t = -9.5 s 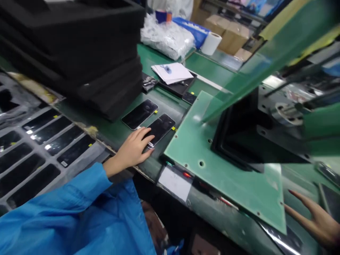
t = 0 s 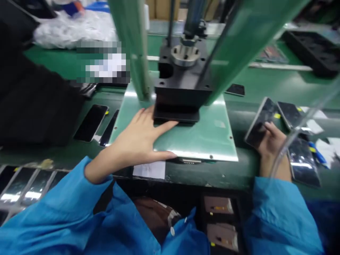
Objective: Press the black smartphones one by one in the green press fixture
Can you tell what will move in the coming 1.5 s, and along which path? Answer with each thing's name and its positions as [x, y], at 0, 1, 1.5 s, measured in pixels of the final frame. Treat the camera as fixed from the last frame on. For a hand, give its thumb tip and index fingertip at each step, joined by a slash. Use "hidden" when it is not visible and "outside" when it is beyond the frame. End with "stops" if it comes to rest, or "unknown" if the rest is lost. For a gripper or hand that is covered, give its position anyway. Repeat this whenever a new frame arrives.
black smartphone: hidden [175, 118] [170, 103]
left hand: [175, 155]/[176, 121] [178, 147]/[176, 115] [169, 104]/[172, 98]

